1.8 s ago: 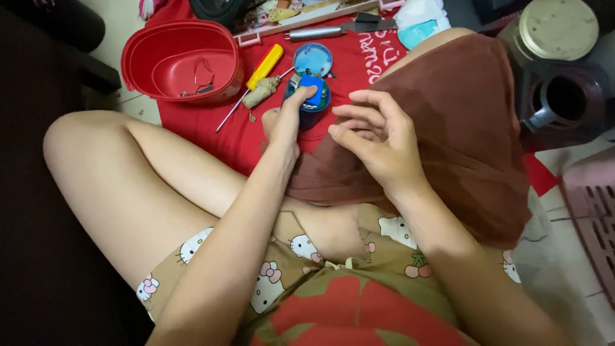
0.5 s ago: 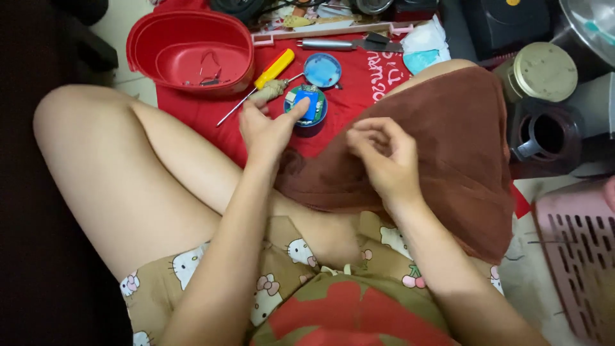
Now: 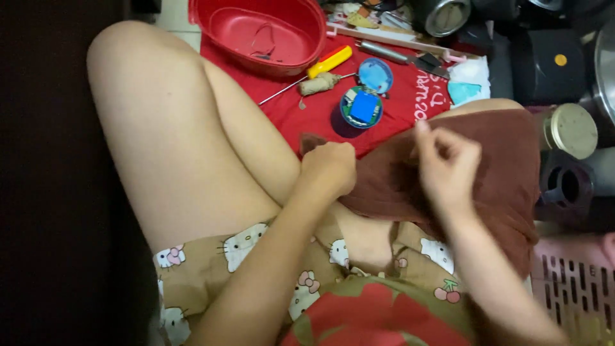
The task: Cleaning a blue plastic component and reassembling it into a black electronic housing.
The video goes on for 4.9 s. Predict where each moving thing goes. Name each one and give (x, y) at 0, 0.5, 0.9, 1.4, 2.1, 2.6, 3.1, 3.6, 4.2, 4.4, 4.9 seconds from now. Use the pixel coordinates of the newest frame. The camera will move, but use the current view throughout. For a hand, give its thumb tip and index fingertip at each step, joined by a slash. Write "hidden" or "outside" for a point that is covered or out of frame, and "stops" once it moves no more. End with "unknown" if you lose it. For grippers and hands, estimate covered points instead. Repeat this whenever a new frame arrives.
round blue plastic lid: (375, 76) (375, 77) (376, 82) (428, 106) (412, 157) (436, 152) (439, 161) (477, 146) (475, 145) (469, 147) (438, 142)
left hand: (342, 170)/(343, 166) (340, 169)/(344, 168) (347, 171)/(343, 168) (426, 170)/(390, 94) (438, 191)/(433, 133) (440, 189)/(433, 153) (401, 148)/(427, 166) (421, 170)/(439, 163) (424, 169)/(438, 171) (421, 168)/(438, 173) (414, 163)/(422, 165)
right hand: (421, 123)/(415, 152) (360, 77)/(393, 73) (389, 81)/(391, 83) (417, 116)/(410, 114) (393, 200)/(438, 141) (429, 191)/(452, 143) (419, 195)/(493, 152) (457, 188)/(499, 140) (461, 185)/(480, 143) (468, 185)/(471, 145) (434, 172)/(442, 148)

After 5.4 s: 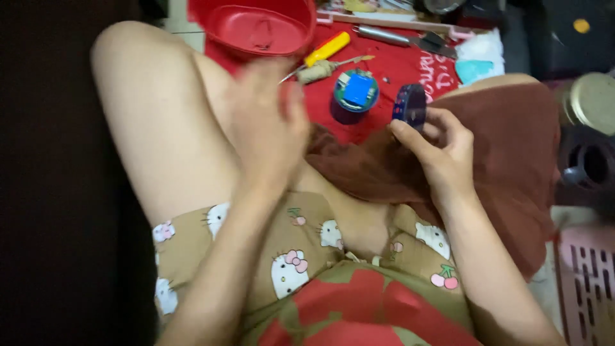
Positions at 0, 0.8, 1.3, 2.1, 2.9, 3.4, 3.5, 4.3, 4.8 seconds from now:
round blue plastic lid: (410, 108) (388, 125) (390, 127) (402, 111) (392, 100) stops
black rectangular plastic housing: hidden hidden hidden hidden outside outside outside outside (440, 19)
left hand: (295, 93)/(289, 63) (225, 133)/(177, 94) (238, 121)/(209, 80) (307, 147)/(297, 146) (310, 121)/(306, 120) (312, 117)/(301, 122) (312, 116)/(301, 121) (317, 126)/(310, 131) (383, 44)/(400, 35)
right hand: (401, 128)/(409, 114) (370, 140)/(387, 121) (371, 142)/(388, 120) (372, 125)/(410, 94) outside outside/(527, 35) (550, 10)/(532, 52) (493, 54)/(474, 77) (460, 86)/(435, 118)

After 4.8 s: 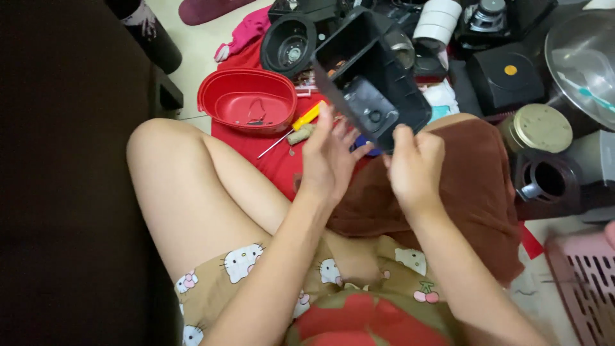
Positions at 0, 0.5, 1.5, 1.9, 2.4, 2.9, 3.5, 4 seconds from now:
black rectangular plastic housing: (370, 81) (359, 123) (353, 124) (360, 136) (347, 158) (346, 163) (342, 155) (341, 156)
left hand: (323, 106)/(346, 94) (311, 120)/(351, 106) (309, 123)/(359, 118) (320, 134)/(361, 130) (307, 143)/(345, 142) (305, 147)/(340, 147) (310, 148)/(340, 148) (311, 147)/(340, 152)
right hand: (398, 126)/(385, 154) (406, 152)/(415, 149) (356, 156)/(370, 161) (363, 170)/(371, 171) (423, 164)/(396, 162) (375, 185)/(375, 191) (349, 170)/(353, 171) (352, 172)/(354, 174)

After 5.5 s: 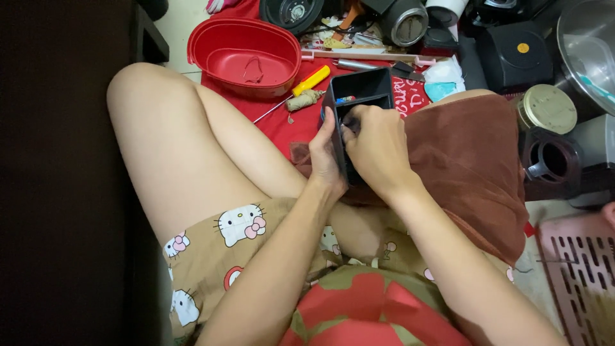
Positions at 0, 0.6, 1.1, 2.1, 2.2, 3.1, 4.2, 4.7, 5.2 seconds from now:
black rectangular plastic housing: (356, 113) (356, 113) (360, 117) (360, 109) (362, 108) (323, 100) (320, 99) (322, 98) (334, 103)
left hand: (321, 102)/(353, 111) (322, 107)/(349, 120) (324, 110)/(354, 110) (320, 108)/(345, 111) (324, 104)/(351, 108) (276, 92)/(309, 86) (271, 94)/(305, 88) (273, 93)/(307, 86) (283, 92)/(317, 87)
right hand: (348, 130)/(346, 124) (348, 132)/(347, 131) (360, 136)/(367, 135) (352, 138)/(350, 137) (353, 134)/(354, 136) (424, 145)/(424, 144) (404, 139)/(422, 157) (402, 139)/(417, 156) (393, 146)/(409, 161)

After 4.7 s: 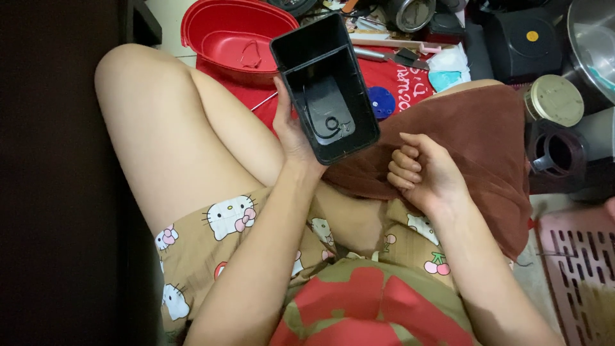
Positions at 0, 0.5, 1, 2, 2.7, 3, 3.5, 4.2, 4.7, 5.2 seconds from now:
black rectangular plastic housing: (324, 88) (336, 94) (329, 93) (416, 37) (371, 41) (371, 43) (367, 40) (361, 40) (386, 26) (382, 28)
left hand: (273, 83)/(308, 75) (283, 81)/(319, 76) (277, 86)/(318, 80) (459, 134)/(427, 122) (332, 122)/(325, 140) (340, 134)/(330, 145) (340, 140)/(333, 148) (346, 146)/(340, 153) stops
right hand: (406, 133)/(421, 151) (396, 140)/(413, 156) (386, 146)/(386, 168) (432, 85)/(418, 102) (382, 69)/(381, 86) (384, 73)/(387, 85) (380, 71)/(382, 84) (380, 70)/(383, 80) (399, 48)/(399, 67) (398, 49)/(398, 66)

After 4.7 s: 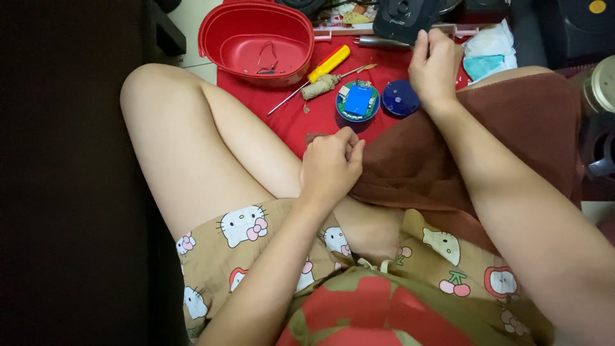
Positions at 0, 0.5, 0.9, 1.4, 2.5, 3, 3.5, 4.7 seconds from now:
black rectangular plastic housing: (406, 13) (401, 16) (401, 20) (388, 31) (386, 42) (390, 35) stops
left hand: (358, 145)/(352, 153) (358, 145)/(352, 153) (358, 147)/(352, 154) (359, 147)/(353, 155) (358, 149)/(354, 154) (551, 175)/(582, 124) (521, 134)/(526, 136) (496, 145)/(490, 156)
right hand: (423, 34)/(425, 55) (422, 35)/(424, 54) (421, 36)/(424, 57) (411, 59)/(411, 70) (400, 88)/(403, 89) (422, 98)/(420, 97) (439, 100)/(438, 101) (460, 93)/(456, 92)

